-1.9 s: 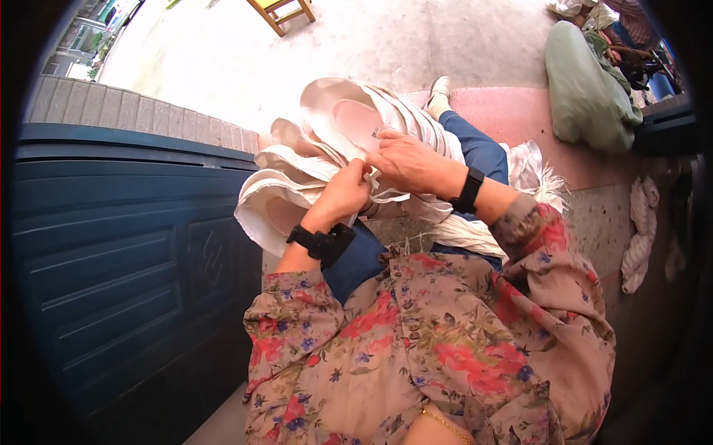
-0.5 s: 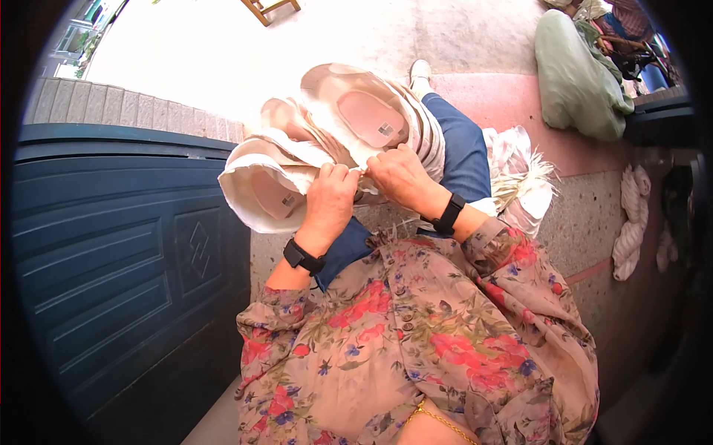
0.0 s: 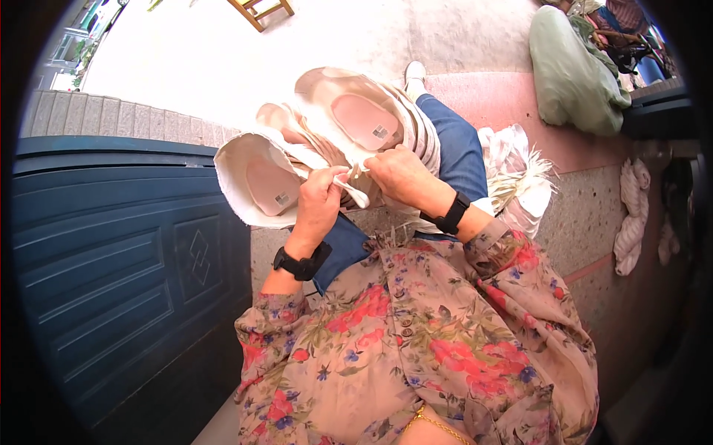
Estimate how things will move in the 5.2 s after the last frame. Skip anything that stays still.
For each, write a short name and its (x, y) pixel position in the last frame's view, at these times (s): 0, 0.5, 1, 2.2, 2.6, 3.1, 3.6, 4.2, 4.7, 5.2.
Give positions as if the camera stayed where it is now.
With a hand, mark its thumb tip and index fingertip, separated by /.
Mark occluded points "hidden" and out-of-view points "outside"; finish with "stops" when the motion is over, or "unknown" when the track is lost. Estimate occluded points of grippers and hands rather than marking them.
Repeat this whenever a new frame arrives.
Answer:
strung bundle of white shoe uppers: (348, 142) (349, 142) (348, 146) (348, 152) (344, 162) (345, 185) (347, 134) (338, 145) (338, 144) (345, 147)
white shoe upper: (262, 181) (272, 179) (251, 174) (265, 176) (270, 172) (246, 189) (244, 166) (263, 166) stops
white tying cord: (353, 187) (351, 182) (346, 163) (353, 173) (313, 183) (388, 162) (372, 164) (363, 164) (355, 167) (337, 166)
left hand: (345, 175)/(344, 169) (353, 213)/(360, 204) (317, 145)/(322, 134) (339, 182)/(338, 190) (195, 221)/(205, 241) (338, 182)/(345, 189) (338, 168)/(348, 175) (359, 180)/(361, 172) (356, 171)/(357, 173) (316, 173)/(319, 171)
right hand: (380, 175)/(378, 173) (372, 162)/(368, 156) (376, 172)/(375, 170) (381, 170)/(386, 170) (378, 171)/(382, 171) (462, 138)/(431, 150) (333, 181)/(323, 172) (371, 146)/(359, 155) (356, 155)/(355, 169) (362, 160)/(367, 168)

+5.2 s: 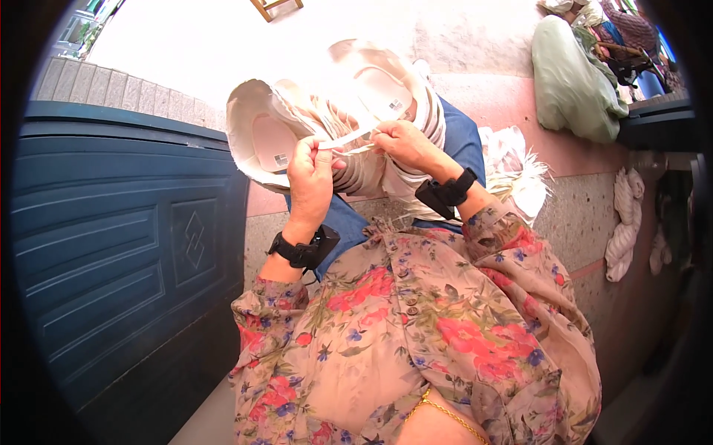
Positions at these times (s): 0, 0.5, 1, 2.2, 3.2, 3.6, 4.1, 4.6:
white shoe upper: (267, 136) (279, 135) (283, 138) stops
white tying cord: (348, 141) (368, 176) (375, 185) (384, 174) (351, 181) (349, 184) stops
left hand: (327, 144)/(330, 143) (339, 179)/(347, 181) (354, 189)/(363, 194) (373, 179)/(376, 173) (343, 188)/(350, 198) (353, 188)/(350, 191) (343, 183)/(351, 197) (353, 194)/(357, 206)
right hand: (372, 138)/(376, 148) (367, 181)/(362, 178) (384, 177)/(373, 179) (383, 170)/(385, 178) (358, 191)/(357, 186) (363, 189)/(362, 184) (365, 194)/(366, 185) (360, 203)/(365, 197)

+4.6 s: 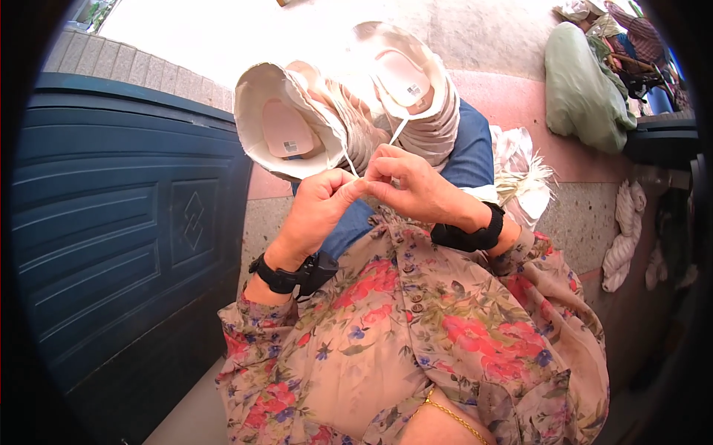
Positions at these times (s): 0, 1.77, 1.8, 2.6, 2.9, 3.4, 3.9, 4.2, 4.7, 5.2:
strung bundle of white shoe uppers: (370, 113) (356, 116) (357, 114) (354, 77) (347, 141) (363, 118) (340, 15) (247, 39) (267, 112) (261, 158)
white shoe upper: (287, 122) (283, 126) (284, 124) (327, 52) (432, 66) (425, 46) outside outside (395, 117) (406, 126)
white tying cord: (359, 176) (344, 144) (348, 130) (309, 116) (301, 114) (324, 65) outside outside (336, 140) (331, 145)
left hand: (362, 180)/(365, 193) (250, 114)/(239, 113) (247, 112)/(239, 115) (341, 67)/(330, 93) (311, 117)/(312, 106) (316, 87)/(317, 95) outside unknown
right hand: (369, 191)/(374, 184) (422, 166)/(414, 146) (427, 158)/(421, 137) (342, 156)/(344, 120) (415, 79)/(412, 77) (443, 25)/(429, 23) unknown

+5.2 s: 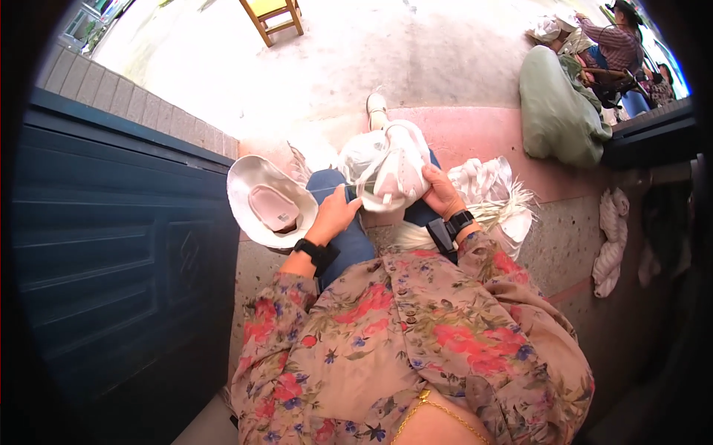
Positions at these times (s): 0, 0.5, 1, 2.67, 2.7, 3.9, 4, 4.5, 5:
strung bundle of white shoe uppers: (275, 202) (286, 169) stops
white shoe upper: (392, 167) (376, 163) (339, 172) (379, 168) (377, 167) (368, 168) (367, 166) (375, 164) (375, 164)
white tying cord: (329, 189) (329, 209) stops
left hand: (356, 195)/(346, 200) (344, 186)/(338, 193) (319, 195)/(322, 205) (365, 193)/(356, 197) (364, 192)/(354, 196) (370, 197)/(373, 207) (370, 197)/(374, 207) (351, 212)/(355, 217) (407, 231)/(407, 231)
right hand: (423, 166)/(412, 160) (402, 166)/(403, 150) (364, 170)/(361, 158) (396, 183)/(401, 173) (394, 185)/(401, 175) (372, 137)/(372, 133) (368, 134)/(368, 129) (416, 171)/(416, 170) (441, 224)/(438, 221)

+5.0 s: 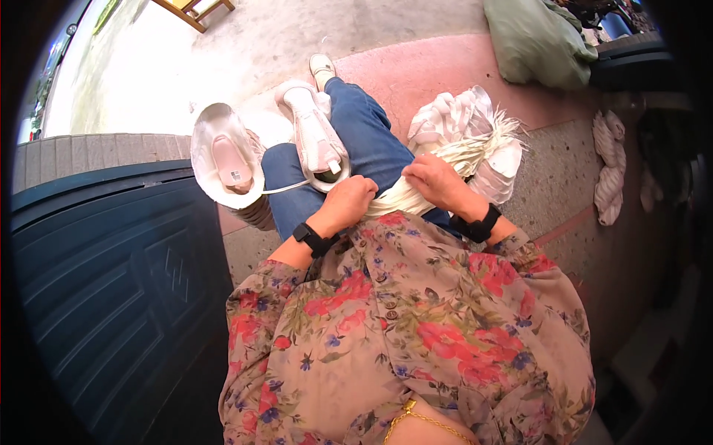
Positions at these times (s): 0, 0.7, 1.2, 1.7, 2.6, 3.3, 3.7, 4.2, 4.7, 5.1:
white shoelace: hidden (403, 174) (420, 137) (345, 189) (318, 117) (319, 117) (318, 115) (316, 116) (324, 109) (318, 116)
left hand: (375, 193)/(375, 192) (391, 179)/(389, 175) (377, 170)/(384, 170) (346, 178)/(343, 188) (314, 122)/(302, 125) (315, 119)/(307, 124) (315, 118)/(308, 124) (313, 119)/(307, 124) (313, 119)/(301, 122) (312, 122)/(307, 123)
right hand: (411, 178)/(408, 176) (416, 168)/(413, 166) (475, 109)/(476, 110) (325, 164)/(323, 167) (326, 115)/(327, 115) (324, 114)/(327, 115) (325, 112)/(326, 114) (324, 110)/(327, 113) (333, 111)/(332, 112) (326, 116)/(326, 117)

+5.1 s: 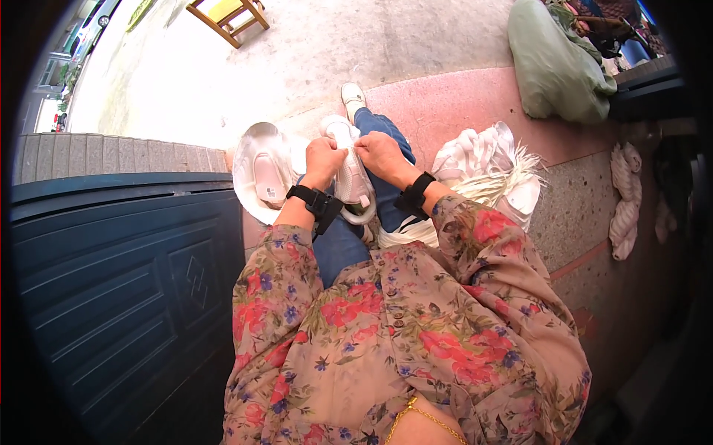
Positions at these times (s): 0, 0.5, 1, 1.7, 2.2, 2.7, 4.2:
white shoelace: (351, 147) (348, 148) (343, 147) (333, 151) (338, 151) (319, 161) (360, 143)
left hand: (345, 152)/(340, 153) (346, 152)/(343, 152) (341, 155)/(338, 150) (300, 163)/(301, 161) (237, 148)/(241, 153) (101, 261)/(106, 268) (350, 154)/(353, 156)
right hand: (358, 149)/(358, 148) (354, 145)/(352, 147) (355, 147)/(348, 138) (358, 166)/(357, 152) (426, 129)/(418, 127) (630, 139)/(629, 134) (374, 156)/(375, 159)

